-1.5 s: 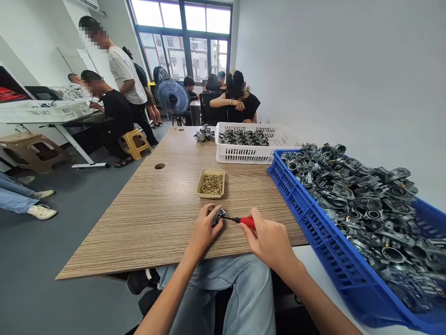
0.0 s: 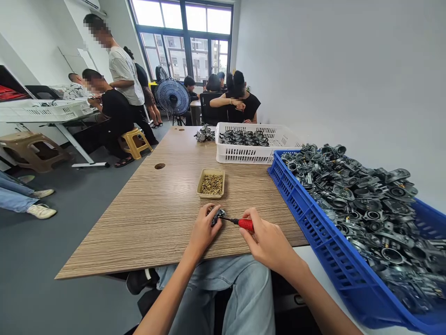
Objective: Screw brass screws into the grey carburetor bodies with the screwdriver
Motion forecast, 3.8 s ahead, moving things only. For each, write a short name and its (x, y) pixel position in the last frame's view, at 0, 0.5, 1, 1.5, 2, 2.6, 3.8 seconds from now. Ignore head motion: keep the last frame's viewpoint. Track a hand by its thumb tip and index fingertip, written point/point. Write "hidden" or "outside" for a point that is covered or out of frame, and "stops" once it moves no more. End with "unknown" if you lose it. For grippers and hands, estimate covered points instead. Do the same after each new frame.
red-handled screwdriver: (240, 222) (243, 219) (242, 219) (242, 219) (240, 221) (240, 221) (258, 205)
right hand: (244, 228)/(244, 224) (246, 222)/(249, 220) (244, 220)/(250, 220) (243, 221)/(249, 220) (242, 224)/(246, 223) (243, 225)/(244, 223) (255, 210)/(256, 202)

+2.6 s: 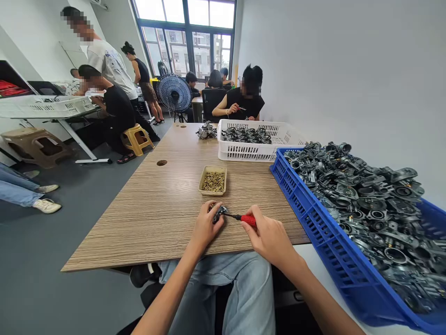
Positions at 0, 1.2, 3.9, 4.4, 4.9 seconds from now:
red-handled screwdriver: (242, 218) (260, 203) stops
grey carburetor body: hidden hidden (336, 147) (322, 133) (225, 209)
right hand: (245, 222)/(246, 221) (257, 207)/(258, 200) (330, 148)/(337, 143) (330, 140)/(323, 130) (242, 213)/(226, 206)

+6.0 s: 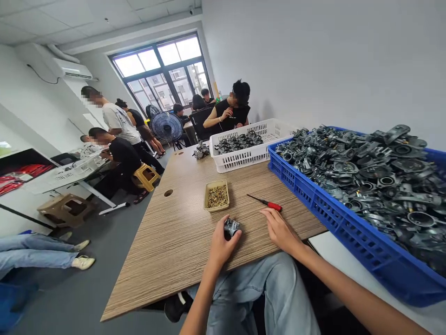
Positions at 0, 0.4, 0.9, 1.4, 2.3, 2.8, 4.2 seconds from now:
grey carburetor body: (231, 228) (242, 221) (240, 218) stops
left hand: (238, 230)/(230, 216) (250, 209)/(236, 214) (223, 196)/(221, 198) (217, 203)/(218, 203) (211, 200)/(214, 200) (211, 201)/(214, 202) (210, 191)/(211, 191)

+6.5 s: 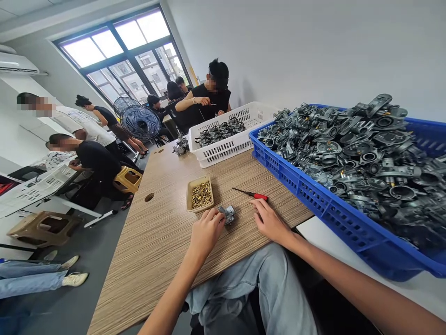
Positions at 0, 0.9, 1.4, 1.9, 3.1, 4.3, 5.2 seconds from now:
red-handled screwdriver: (252, 194) (252, 195) (251, 188) (242, 209) (239, 217) (235, 218) (234, 217)
right hand: (257, 213)/(247, 203) (256, 202)/(251, 191) (256, 192)/(254, 191) (253, 210)/(248, 212) (245, 220)/(244, 218) (243, 222)/(241, 221) (240, 222)/(241, 220)

